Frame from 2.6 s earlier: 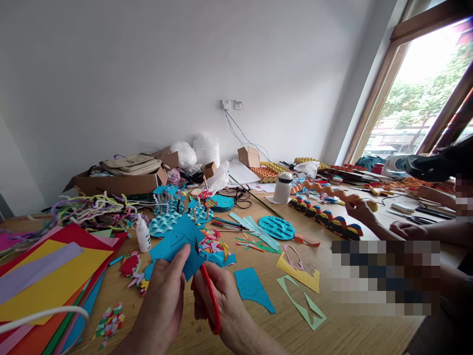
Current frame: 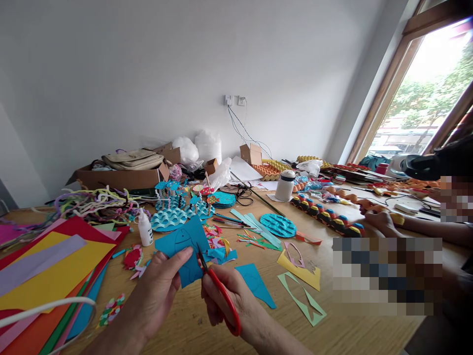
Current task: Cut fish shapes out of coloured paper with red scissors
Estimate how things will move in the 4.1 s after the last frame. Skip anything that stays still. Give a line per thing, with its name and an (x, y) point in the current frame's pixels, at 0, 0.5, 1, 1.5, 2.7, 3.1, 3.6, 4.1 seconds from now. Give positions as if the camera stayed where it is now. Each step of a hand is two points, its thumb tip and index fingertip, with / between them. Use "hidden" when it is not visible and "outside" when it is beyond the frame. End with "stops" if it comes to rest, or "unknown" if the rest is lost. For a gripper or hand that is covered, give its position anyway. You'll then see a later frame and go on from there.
blue paper with fish outlines: (185, 248) (185, 248) (184, 251) (184, 252) (186, 254) (188, 255) (188, 256) (190, 258)
left hand: (195, 244)/(194, 247) (193, 245)/(191, 246) (194, 247)/(192, 248) (193, 250)/(195, 246) (196, 243)/(191, 250) (196, 245)/(195, 249) (198, 248)/(195, 250) (201, 247)/(201, 254)
right hand: (200, 272)/(204, 298) (202, 271)/(204, 298) (202, 277)/(210, 302) (205, 288)/(213, 302) (200, 280)/(204, 307) (203, 278)/(204, 310) stops

